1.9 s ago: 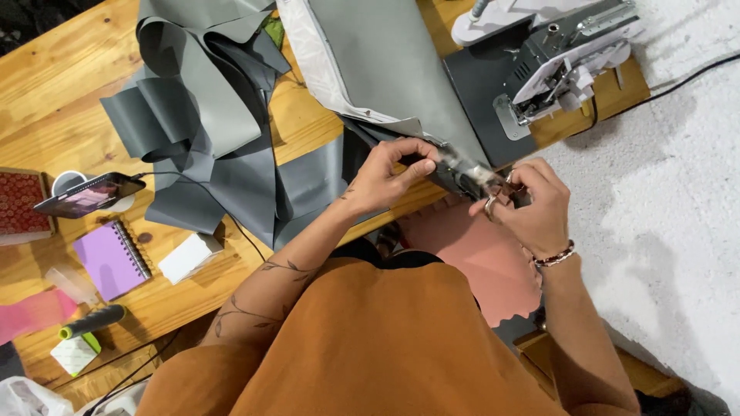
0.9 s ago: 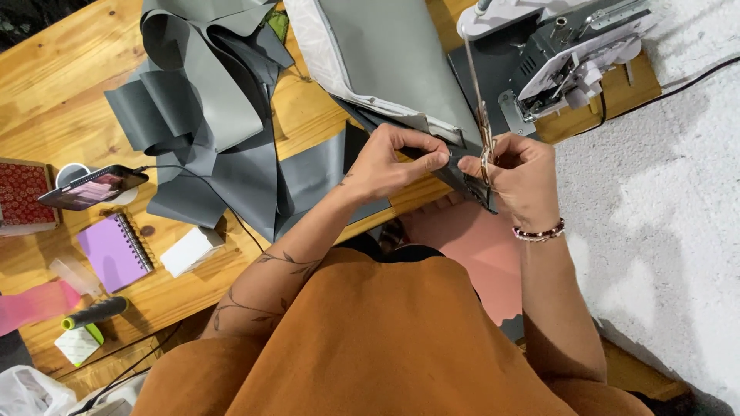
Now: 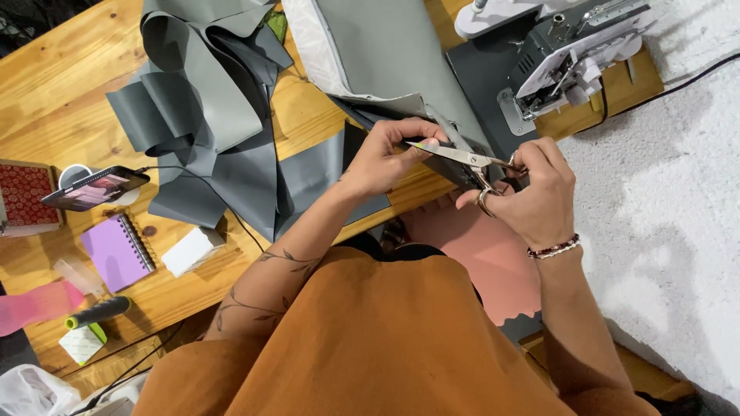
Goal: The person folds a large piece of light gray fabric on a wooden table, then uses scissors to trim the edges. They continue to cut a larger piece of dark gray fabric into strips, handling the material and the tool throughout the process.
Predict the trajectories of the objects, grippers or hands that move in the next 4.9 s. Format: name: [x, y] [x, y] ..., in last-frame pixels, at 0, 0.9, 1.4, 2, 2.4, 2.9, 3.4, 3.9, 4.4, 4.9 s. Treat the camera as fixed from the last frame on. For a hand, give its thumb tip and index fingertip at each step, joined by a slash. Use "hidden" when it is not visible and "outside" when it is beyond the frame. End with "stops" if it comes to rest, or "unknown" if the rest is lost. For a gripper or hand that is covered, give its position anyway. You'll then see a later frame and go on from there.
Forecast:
metal scissors: [474, 161] [471, 163] [479, 159] [534, 140] [497, 148] [460, 144] [435, 132] [388, 93] [373, 96] [394, 67]
gray fabric panel with white lining and zipper: [379, 55] [379, 62] [380, 60] [382, 57] [376, 66] [372, 73] [367, 88] [381, 94] [370, 70] [333, 39]
left hand: [439, 143]/[446, 144] [434, 144]/[441, 144] [435, 139]/[444, 137] [432, 139]/[442, 137] [431, 165]/[436, 162] [427, 177]/[435, 173] [370, 200]/[367, 204] outside outside outside
right hand: [484, 177]/[511, 178] [457, 185]/[513, 189] [481, 172]/[514, 192] [484, 157]/[480, 188] [447, 167]/[467, 188] [428, 179]/[454, 192] [417, 141]/[447, 164] [385, 107]/[402, 100] [389, 111]/[371, 115] [388, 95]/[387, 90]

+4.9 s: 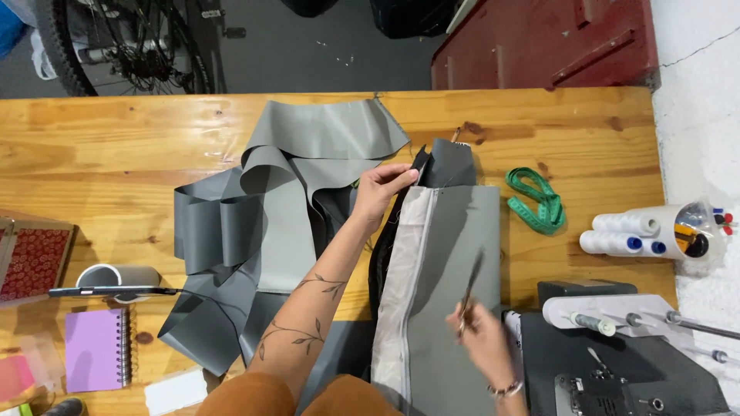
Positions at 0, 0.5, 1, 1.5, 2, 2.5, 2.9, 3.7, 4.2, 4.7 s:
metal scissors: [468, 295] [442, 188] [432, 175] [435, 177] [439, 184] [444, 184] [447, 187] [486, 142] [487, 137] [430, 167]
gray fabric panel with white lining and zipper: [437, 289] [436, 289] [432, 275] [431, 273] [433, 277] stops
left hand: [416, 174]/[416, 169] [410, 173]/[408, 163] [412, 178]/[411, 167] [408, 178]/[408, 170] [416, 185]/[416, 178] [420, 177]/[418, 176] [422, 177]/[418, 174] [417, 183]/[420, 180] [413, 177]/[418, 167] [389, 166]/[386, 160]
right hand: [453, 319]/[454, 312] [433, 227]/[472, 210] [437, 211]/[469, 190] [441, 205]/[478, 195] [448, 216]/[487, 204] [453, 213]/[490, 214] [450, 215]/[488, 216] [433, 172]/[453, 176] [429, 160]/[448, 166] [435, 204]/[459, 178]

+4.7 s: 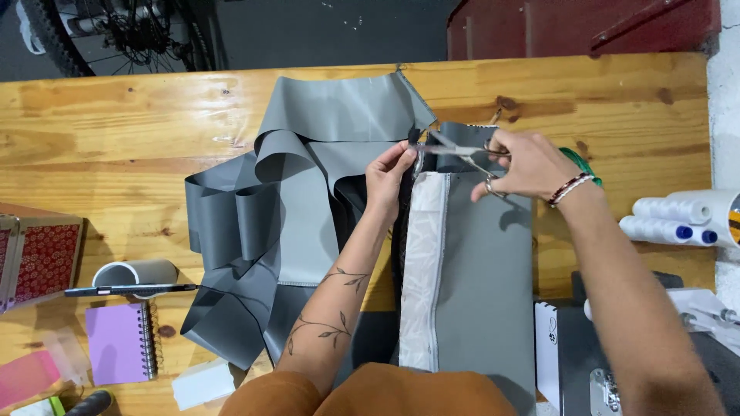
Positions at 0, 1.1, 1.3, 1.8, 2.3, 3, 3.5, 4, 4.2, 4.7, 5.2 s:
metal scissors: [462, 151] [471, 157] [473, 158] [473, 165] [471, 165] [471, 139] [477, 127] [466, 132] [473, 134] [478, 135] [475, 171]
left hand: [415, 150]/[411, 143] [437, 159]/[433, 153] [437, 159]/[432, 153] [444, 165]/[437, 160] [440, 164]/[435, 158] [446, 164]/[438, 153] [382, 150]/[375, 140] [384, 155]/[367, 136] [415, 166]/[407, 148] [417, 185]/[420, 178] [416, 120]/[425, 109]
right hand: [468, 194]/[494, 164] [477, 191]/[522, 173] [477, 195]/[523, 178] [477, 204]/[525, 188] [478, 200]/[524, 187] [476, 176]/[518, 183] [463, 159]/[495, 177] [446, 157]/[467, 172] [448, 153]/[461, 171] [453, 151]/[462, 170] [450, 178]/[460, 203]

